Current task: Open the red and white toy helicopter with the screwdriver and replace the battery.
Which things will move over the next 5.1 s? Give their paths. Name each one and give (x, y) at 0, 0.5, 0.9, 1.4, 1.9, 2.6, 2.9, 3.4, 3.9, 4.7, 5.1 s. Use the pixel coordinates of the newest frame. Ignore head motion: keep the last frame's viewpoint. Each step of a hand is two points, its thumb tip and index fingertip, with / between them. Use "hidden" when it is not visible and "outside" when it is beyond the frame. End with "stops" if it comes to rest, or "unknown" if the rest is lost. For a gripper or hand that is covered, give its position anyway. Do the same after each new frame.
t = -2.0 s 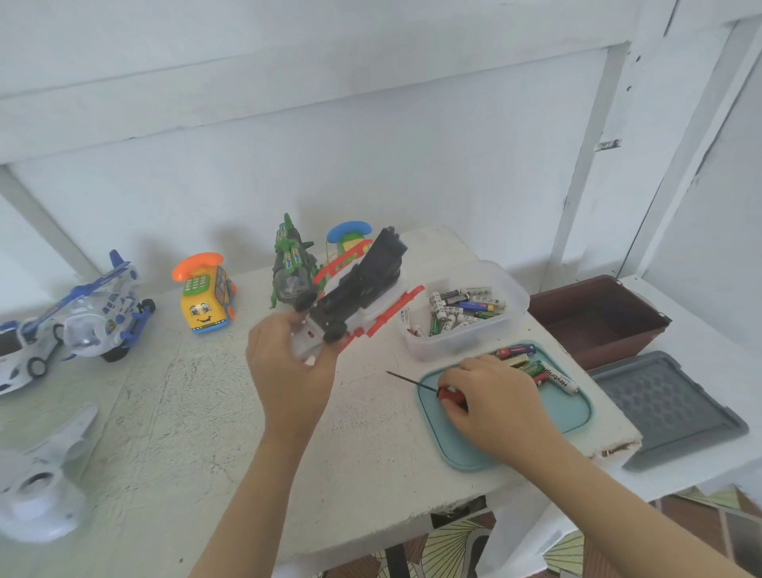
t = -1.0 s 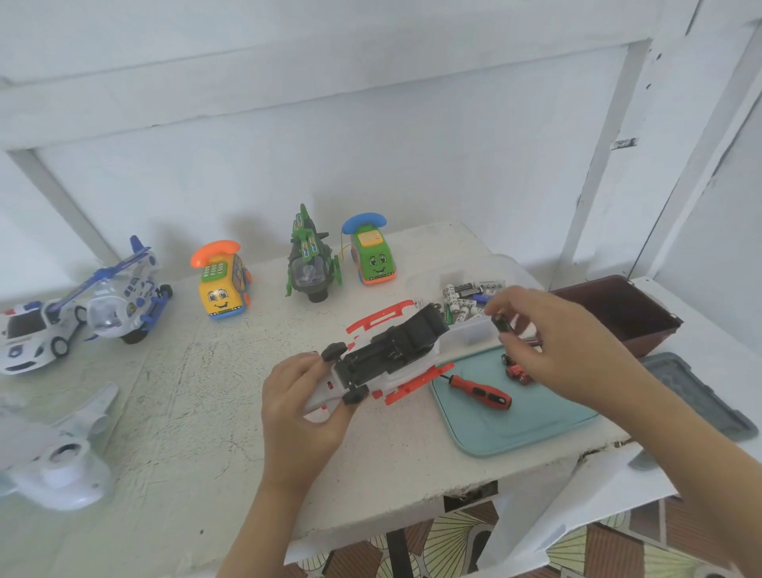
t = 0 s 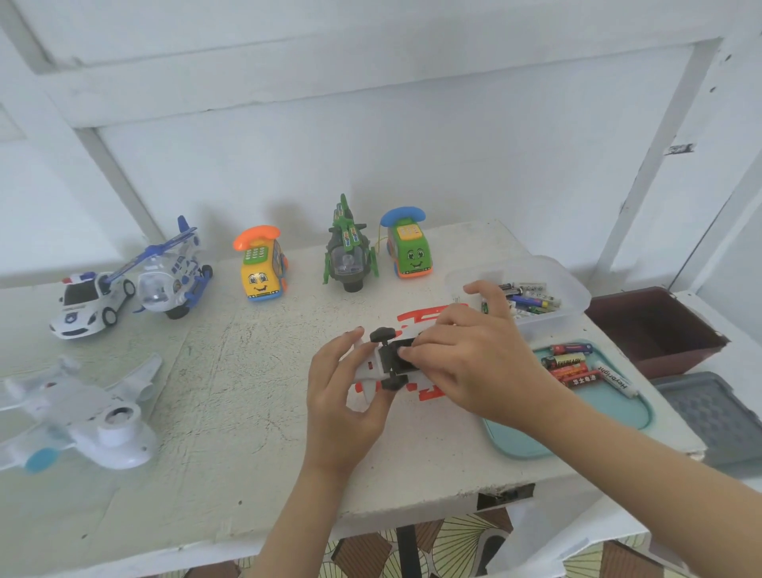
red and white toy helicopter: (407, 355) (405, 351) (403, 351) (404, 345) (402, 345) (404, 348) (403, 350) (421, 348) (421, 349) (416, 355) (418, 357)
red battery: (580, 380) (580, 380) (580, 380) (580, 380) (580, 380) (580, 380) (580, 380) (580, 380) (566, 378) (418, 320) (426, 333)
right hand: (419, 349)/(408, 352) (425, 353)/(420, 354) (423, 349)/(436, 356) (423, 354)/(410, 343) (420, 361)/(403, 352) (415, 358)/(426, 367) (426, 341)/(413, 338) (553, 336)/(551, 346) (566, 380)/(561, 367) (416, 315)/(403, 291) (422, 308)/(422, 314)

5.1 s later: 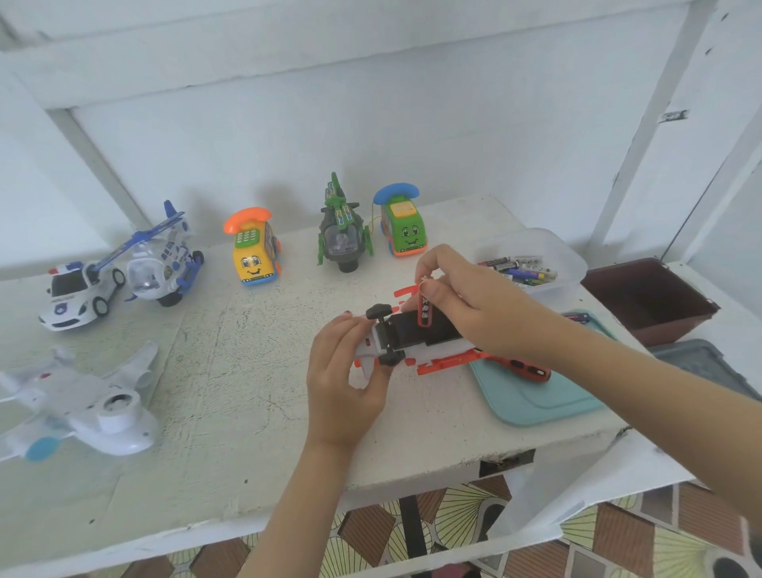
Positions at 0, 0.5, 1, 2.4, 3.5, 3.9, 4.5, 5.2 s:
red and white toy helicopter: (417, 331) (415, 333) (428, 331) (417, 328) (419, 326) (403, 332) (402, 325) (408, 320)
red battery: (425, 305) (427, 311) (483, 283) (417, 335) (419, 333) (407, 335) (402, 327) (402, 327)
red-orange battery: (565, 339) (565, 339) (565, 339) hidden (487, 274) (410, 319) (399, 315) (400, 315)
right hand: (420, 281)/(420, 287) (423, 281)/(421, 293) (452, 250)/(457, 267) (469, 280)/(437, 273) (473, 275)/(466, 268) (416, 316)/(429, 312) (430, 306)/(419, 297) (425, 342)/(428, 302)

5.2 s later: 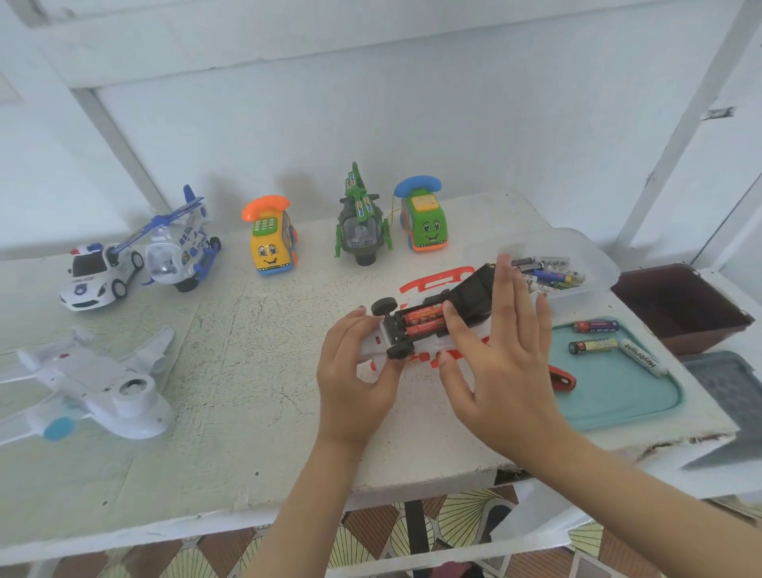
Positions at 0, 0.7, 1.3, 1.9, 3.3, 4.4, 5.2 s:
red-handled screwdriver: (557, 378) (557, 378) (557, 378) (562, 312) (398, 286) (392, 298) (375, 303)
left hand: (402, 343)/(378, 318) (403, 345)/(377, 322) (404, 348)/(378, 324) (400, 343)/(374, 318) (400, 364)/(378, 330) stops
right hand: (446, 344)/(450, 302) (472, 328)/(446, 290) (516, 327)/(501, 324) (542, 291)/(553, 290) (406, 248)/(408, 240) (403, 274)/(395, 251) (386, 251)/(362, 203)

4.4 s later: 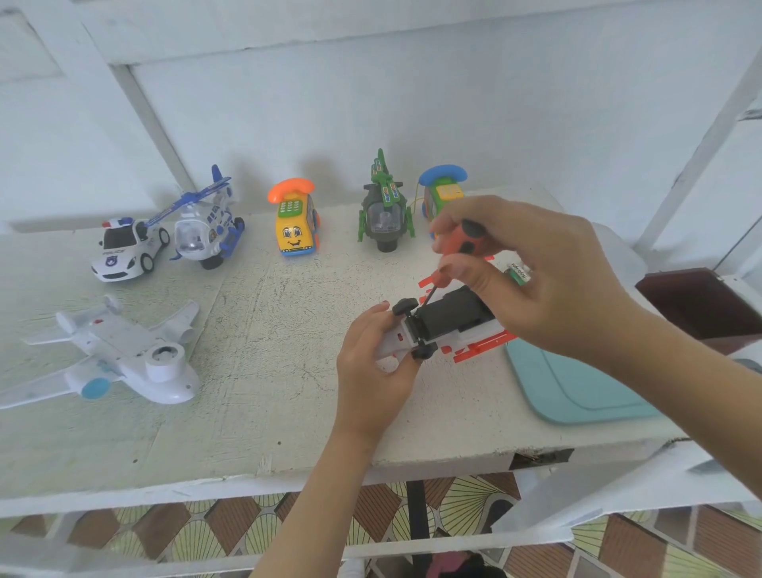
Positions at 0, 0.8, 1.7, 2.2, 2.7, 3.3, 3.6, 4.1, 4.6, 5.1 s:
right hand: (443, 250)/(435, 228) (427, 226)/(406, 178) (421, 215)/(408, 179) (422, 209)/(409, 183) (423, 207)/(410, 193) (444, 198)/(410, 168) (418, 209)/(405, 186) (418, 209)/(408, 194) (432, 202)/(410, 179) (447, 211)/(408, 180)

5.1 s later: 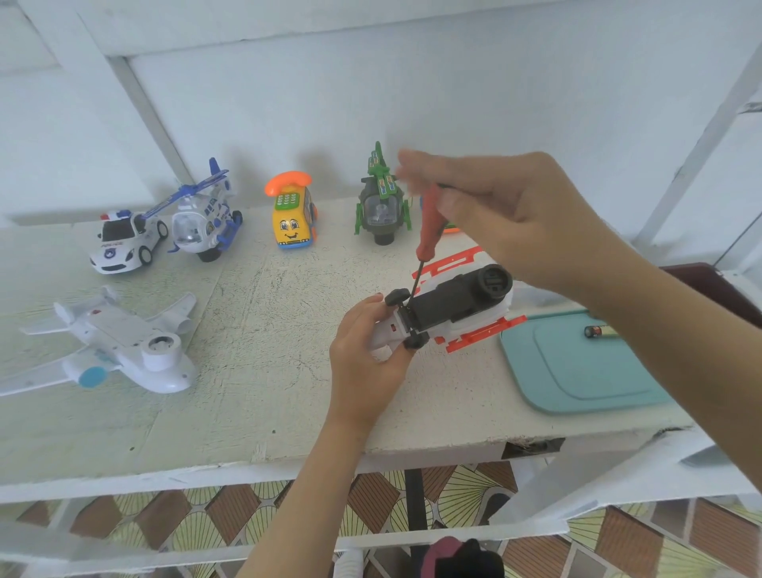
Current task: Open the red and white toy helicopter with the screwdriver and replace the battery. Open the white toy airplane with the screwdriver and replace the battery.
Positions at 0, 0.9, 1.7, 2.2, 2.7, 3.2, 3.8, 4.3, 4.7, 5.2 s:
red and white toy helicopter: (446, 305) (445, 304) (420, 300) (393, 292) (400, 275) (390, 289) (386, 282) stops
red-handled screwdriver: (429, 238) (479, 251) (564, 337) (578, 325) stops
white toy airplane: (125, 342) (125, 342) (125, 342) (125, 342) (125, 342) (125, 342) (125, 342) (108, 342) (94, 342) (60, 322)
left hand: (416, 335)/(397, 304) (417, 334)/(395, 303) (393, 313)/(378, 300) (347, 287)/(343, 288) (352, 231)/(386, 264) (377, 270)/(381, 281) (283, 270)/(294, 258) outside outside (78, 339)/(100, 316)
right hand: (437, 198)/(397, 167) (502, 229)/(510, 237) (582, 346)/(580, 319) (444, 336)/(455, 223) (425, 309)/(404, 317) (430, 281)/(439, 302) (417, 271)/(438, 233) (130, 378)/(181, 345) (162, 352)/(178, 340) (115, 397)/(142, 370)

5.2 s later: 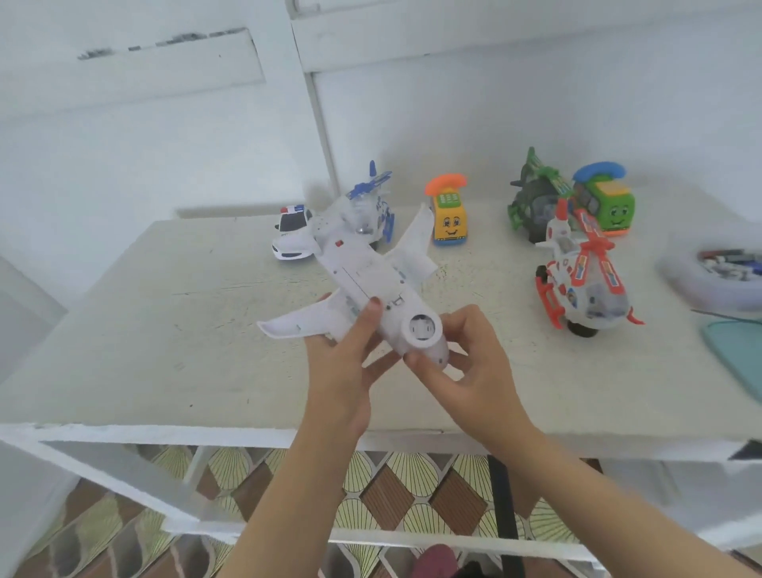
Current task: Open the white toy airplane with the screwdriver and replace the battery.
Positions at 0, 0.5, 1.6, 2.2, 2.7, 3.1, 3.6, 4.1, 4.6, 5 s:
red-handled screwdriver: (732, 317) (732, 317) (732, 317) outside outside outside outside outside (740, 279) (757, 285)
white toy airplane: (375, 284) (510, 272) outside outside outside outside outside outside outside outside
left hand: (379, 300)/(367, 285) (480, 295)/(476, 270) outside/(723, 330) outside/(708, 328) outside/(751, 329) outside/(761, 336) outside/(754, 337) (757, 394)/(733, 346) outside/(733, 340) (758, 390)/(738, 341)
right hand: (407, 352)/(428, 332) (534, 305)/(511, 290) outside outside outside outside outside outside outside outside

